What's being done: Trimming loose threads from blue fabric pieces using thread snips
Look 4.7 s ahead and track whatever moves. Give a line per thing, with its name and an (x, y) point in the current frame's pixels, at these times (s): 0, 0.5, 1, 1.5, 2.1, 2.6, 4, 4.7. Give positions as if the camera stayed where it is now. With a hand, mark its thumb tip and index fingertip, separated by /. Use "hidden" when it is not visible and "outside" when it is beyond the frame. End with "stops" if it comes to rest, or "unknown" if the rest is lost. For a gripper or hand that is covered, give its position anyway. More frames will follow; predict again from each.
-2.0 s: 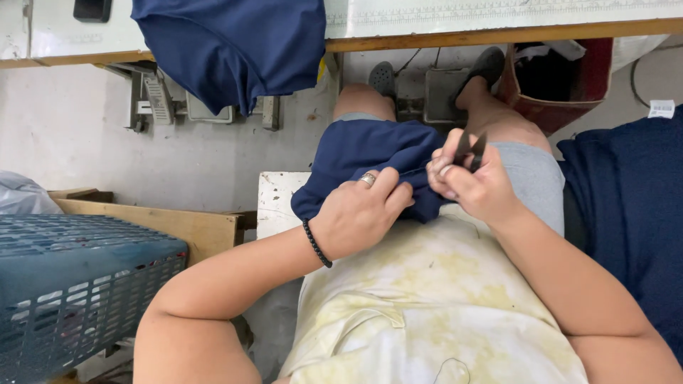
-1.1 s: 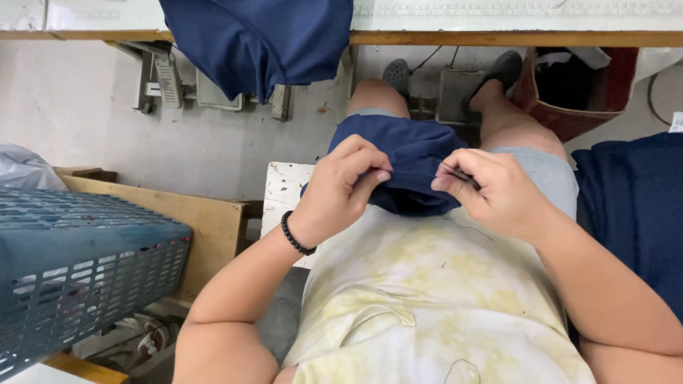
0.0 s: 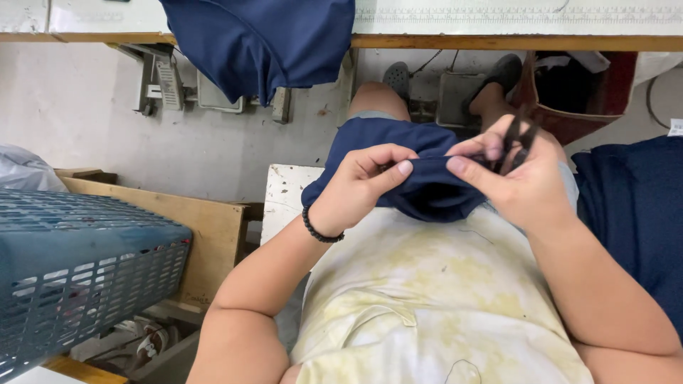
black thread snips: (514, 147) (519, 140) (476, 190) (472, 190) (473, 190) (479, 184) (496, 162) (478, 194)
left hand: (410, 166)/(419, 165) (430, 176)/(430, 168) (433, 180)/(437, 165) (430, 181)/(434, 165) (432, 179)/(436, 165) (436, 176)/(441, 168) (443, 181)/(445, 174) (430, 171)/(435, 163)
right hand: (456, 161)/(497, 159) (508, 154)/(508, 132) (460, 187)/(454, 165) (457, 187)/(451, 165) (457, 186)/(452, 169) (464, 174)/(461, 195) (480, 191)/(475, 186) (468, 192)/(453, 167)

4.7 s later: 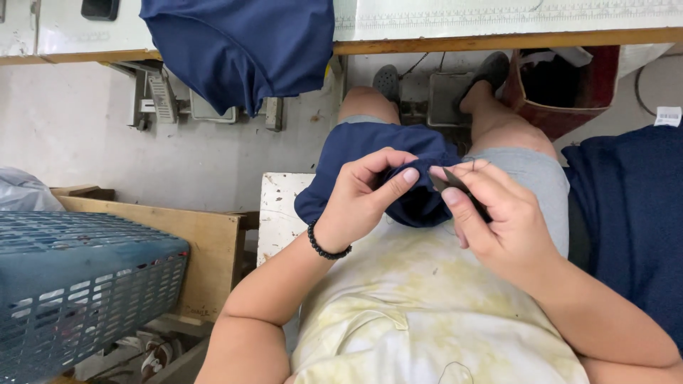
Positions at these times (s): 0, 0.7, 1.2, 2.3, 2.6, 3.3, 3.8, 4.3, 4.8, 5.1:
navy blue fabric garment: (382, 169) (384, 169) (385, 169) (387, 168) (386, 169) (381, 169) (381, 170) (382, 169) (384, 167) (399, 171)
black thread snips: (461, 194) (462, 192) (466, 194) (466, 190) (496, 174) (474, 193) (474, 191) (477, 185) (502, 158) (614, 113)
left hand: (414, 173)/(419, 165) (415, 178)/(423, 167) (416, 179)/(424, 169) (422, 179)/(426, 168) (429, 186)/(432, 180) (435, 191)/(432, 187) (434, 194)/(434, 187) (439, 194)/(438, 188) (430, 181)/(436, 177) (396, 164)/(402, 158)
right hand: (451, 193)/(435, 168) (452, 191)/(437, 171) (455, 194)/(439, 170) (452, 186)/(439, 174) (496, 150)/(479, 161) (460, 184)/(465, 180) (447, 183)/(454, 170) (462, 181)/(464, 177) (477, 167)/(476, 166) (556, 123)/(561, 121)

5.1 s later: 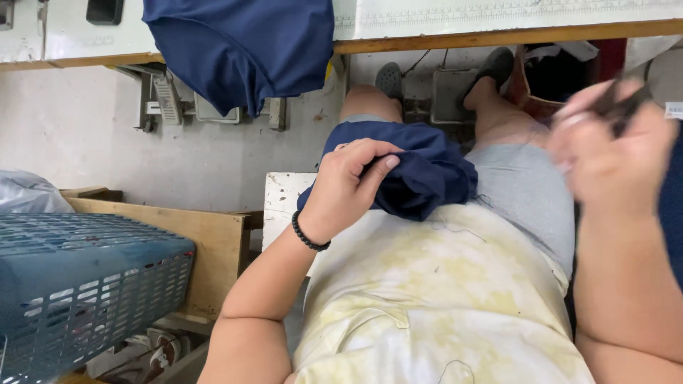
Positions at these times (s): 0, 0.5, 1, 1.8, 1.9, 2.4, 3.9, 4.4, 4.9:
navy blue fabric garment: (400, 169) (395, 169) (396, 172) (398, 172) (399, 169) (430, 146) (407, 169) (398, 168) (404, 165)
black thread snips: (619, 107) (530, 121) hidden hidden hidden (559, 117) (484, 161) (654, 115) (488, 165)
left hand: (397, 162)/(403, 156) (421, 181)/(418, 153) (397, 160)/(409, 135) (373, 136)/(384, 127) (380, 128)/(390, 119) (383, 110)/(383, 114) (408, 164)/(394, 134) (422, 167)/(421, 164) (401, 135)/(416, 141)
right hand: (559, 118)/(564, 116) (486, 144)/(495, 145) unknown

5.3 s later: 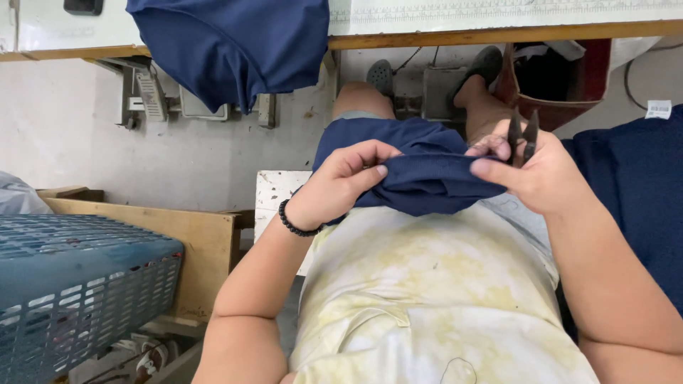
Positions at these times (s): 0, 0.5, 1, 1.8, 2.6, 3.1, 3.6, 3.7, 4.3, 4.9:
navy blue fabric garment: (406, 165) (383, 168) (387, 170) stops
black thread snips: (521, 141) (491, 167) (603, 144) (485, 187) (476, 189) (472, 192) (494, 176) (485, 186) (476, 191) (478, 191)
left hand: (384, 168)/(401, 162) (429, 179)/(438, 161) (436, 188)/(440, 172) (437, 175)/(440, 166) (439, 178)/(440, 169) (440, 182)/(442, 173) (436, 177)/(433, 170) (433, 175)/(434, 168) (436, 178)/(440, 169) (437, 179)/(442, 171)
right hand: (482, 161)/(507, 158) (444, 184)/(453, 161) (663, 68)/(649, 73) (480, 180)/(460, 170) (462, 186)/(453, 171) (472, 176)/(457, 179) (500, 175)/(474, 158) (488, 182)/(468, 171) (464, 191)/(458, 168) (466, 189)/(459, 170)

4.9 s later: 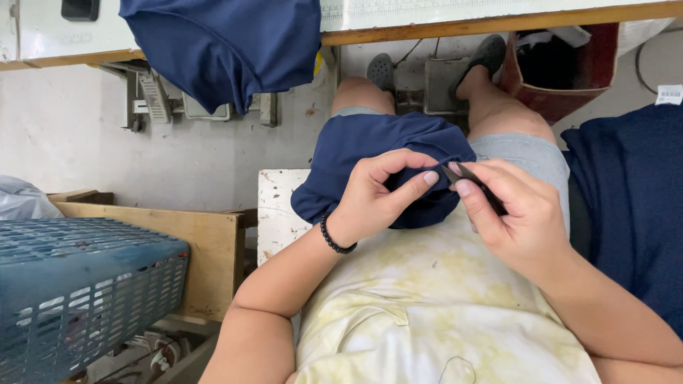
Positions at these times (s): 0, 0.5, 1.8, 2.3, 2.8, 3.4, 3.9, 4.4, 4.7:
black thread snips: (475, 187) (481, 188) (500, 146) (547, 120) (592, 92) (465, 188) (478, 158) (471, 190) (471, 191)
left hand: (433, 176)/(438, 168) (443, 178)/(445, 174) (415, 179)/(429, 181) (417, 197)/(404, 199) (414, 193)/(409, 184) (403, 164)/(402, 165) (426, 189)/(429, 180) (426, 177)/(430, 167) (427, 177)/(430, 166)
right hand: (463, 185)/(456, 165) (482, 160)/(470, 177) (465, 154)/(465, 153) (501, 151)/(505, 150) (547, 126)/(547, 126) (471, 172)/(452, 167) (453, 169)/(448, 171) (461, 188)/(448, 167) (457, 189)/(446, 169)

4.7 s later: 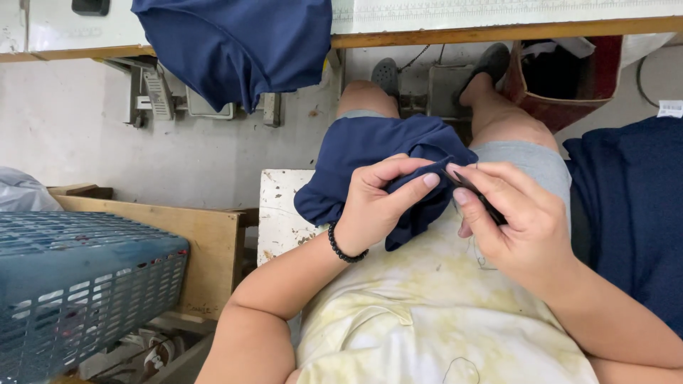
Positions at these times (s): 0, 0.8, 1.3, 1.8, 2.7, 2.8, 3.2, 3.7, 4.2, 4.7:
navy blue fabric garment: (384, 171) (384, 168) (385, 167) (384, 168) (399, 164) stops
black thread snips: (478, 195) (470, 190) (539, 165) (496, 192) (565, 120) (558, 126) (494, 135) (516, 139) (540, 155) (635, 114)
left hand: (434, 180)/(437, 170) (441, 179)/(443, 168) (442, 185)/(435, 182) (448, 192)/(444, 179) (412, 184)/(415, 178) (413, 186)/(400, 182) (444, 165)/(439, 148) (423, 179)/(420, 151) (389, 179)/(387, 185) (376, 168)/(363, 168)
right hand: (464, 193)/(453, 173) (469, 174)/(455, 186) (543, 139)/(522, 151) (474, 183)/(476, 181) (519, 142)/(517, 141) (513, 141)/(514, 143) (448, 128)/(480, 157) (482, 106)/(513, 150) (506, 121)/(539, 161) (601, 73)/(616, 114)

